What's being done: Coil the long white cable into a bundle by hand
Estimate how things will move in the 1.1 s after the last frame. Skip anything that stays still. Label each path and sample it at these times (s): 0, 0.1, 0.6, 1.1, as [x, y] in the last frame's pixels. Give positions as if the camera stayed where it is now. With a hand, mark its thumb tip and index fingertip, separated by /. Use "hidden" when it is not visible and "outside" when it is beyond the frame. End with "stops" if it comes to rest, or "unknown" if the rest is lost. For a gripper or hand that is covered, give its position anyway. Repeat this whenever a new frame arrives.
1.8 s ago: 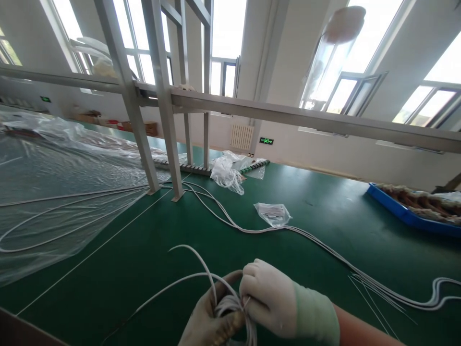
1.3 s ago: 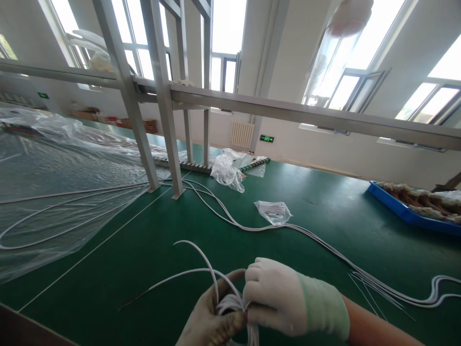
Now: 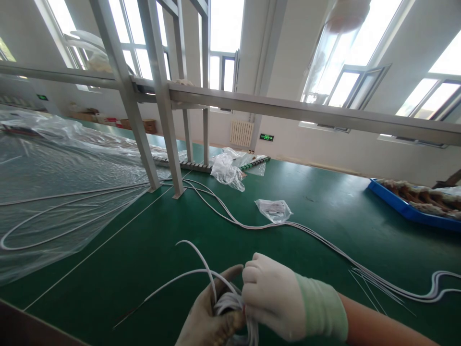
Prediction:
thin white twist tie: hidden hidden [243, 299] [239, 288]
left hand: [245, 306]/[239, 273] [246, 296]/[232, 268] [240, 295]/[232, 270] [241, 294]/[232, 269]
right hand: [240, 315]/[249, 314] [240, 295]/[250, 312] [242, 307]/[244, 299] [246, 280]/[242, 283]

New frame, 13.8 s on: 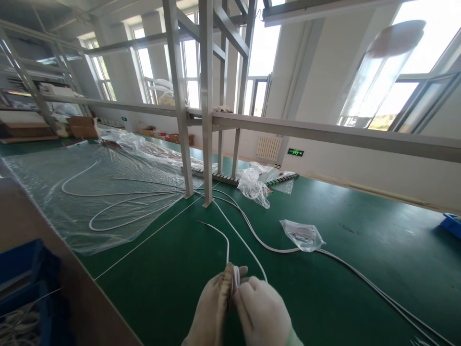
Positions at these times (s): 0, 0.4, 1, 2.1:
white cable: [235, 281] [229, 287] [220, 283] [234, 304]
left hand: [244, 293]/[236, 276] [227, 270]/[239, 278] [218, 267]/[227, 267] [241, 302]/[244, 299]
right hand: [232, 297]/[230, 309] [247, 287]/[255, 300] [237, 318]/[239, 334] [242, 270]/[244, 278]

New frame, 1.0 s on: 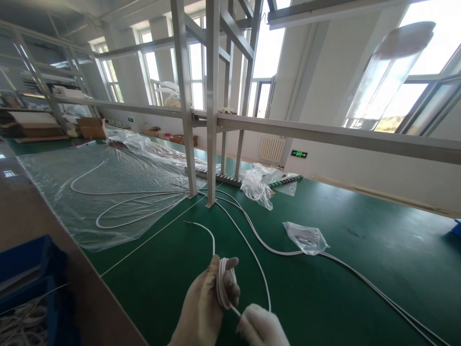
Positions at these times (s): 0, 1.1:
white cable: [223, 284] [237, 305]
left hand: [222, 267]/[230, 267] [244, 303]/[247, 300]
right hand: [240, 319]/[241, 336] [245, 270]/[247, 279]

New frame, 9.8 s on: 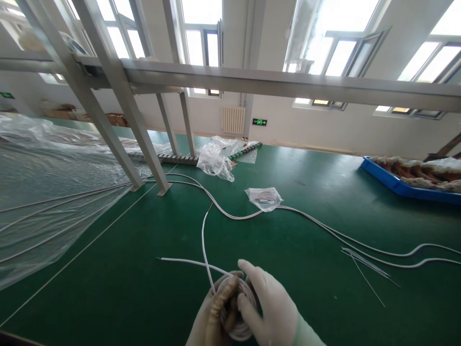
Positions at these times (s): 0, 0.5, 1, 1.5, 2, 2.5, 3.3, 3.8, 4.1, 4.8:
white cable: [235, 304] [229, 297] [231, 307] [228, 305] [224, 308] [228, 314] [230, 319] [226, 308] stops
thin white twist tie: hidden [250, 272] [248, 270] [241, 273] [234, 281] [236, 294] [245, 303] [243, 291] [240, 291] [244, 291]
right hand: [240, 298]/[236, 266] [232, 293]/[226, 280] [239, 288]/[226, 278] [238, 274]/[228, 274] [238, 292]/[235, 294] [235, 287]/[247, 295] [248, 310]/[254, 317] [248, 283]/[253, 297] [248, 294]/[244, 291] [247, 290]/[250, 298]

